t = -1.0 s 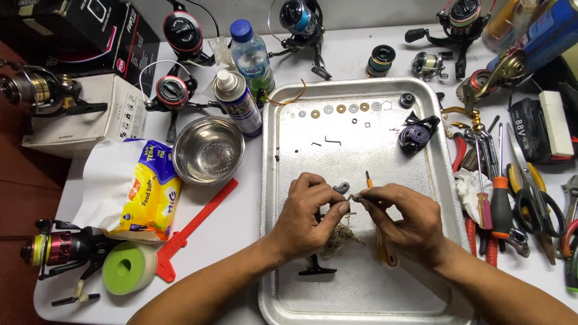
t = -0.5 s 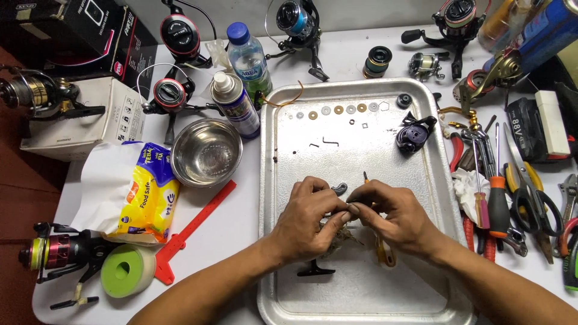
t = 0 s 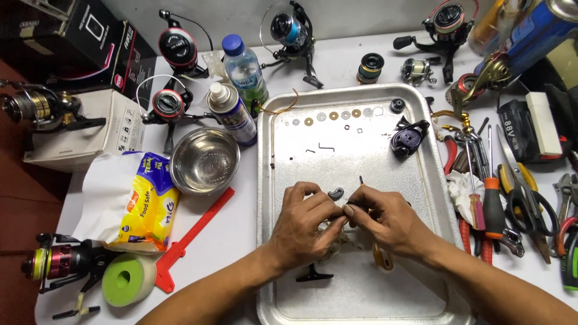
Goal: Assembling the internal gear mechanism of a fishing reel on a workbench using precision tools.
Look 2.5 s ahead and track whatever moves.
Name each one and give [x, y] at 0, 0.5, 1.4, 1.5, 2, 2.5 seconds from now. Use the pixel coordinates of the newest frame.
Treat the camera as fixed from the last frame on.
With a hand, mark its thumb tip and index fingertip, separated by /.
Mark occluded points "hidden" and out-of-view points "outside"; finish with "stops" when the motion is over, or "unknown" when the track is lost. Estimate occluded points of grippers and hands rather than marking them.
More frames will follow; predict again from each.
right hand: [349, 210]/[349, 214] [352, 207]/[353, 218] [348, 209]/[345, 218] [347, 211]/[347, 218] [352, 200]/[343, 198] [349, 203]/[340, 202]

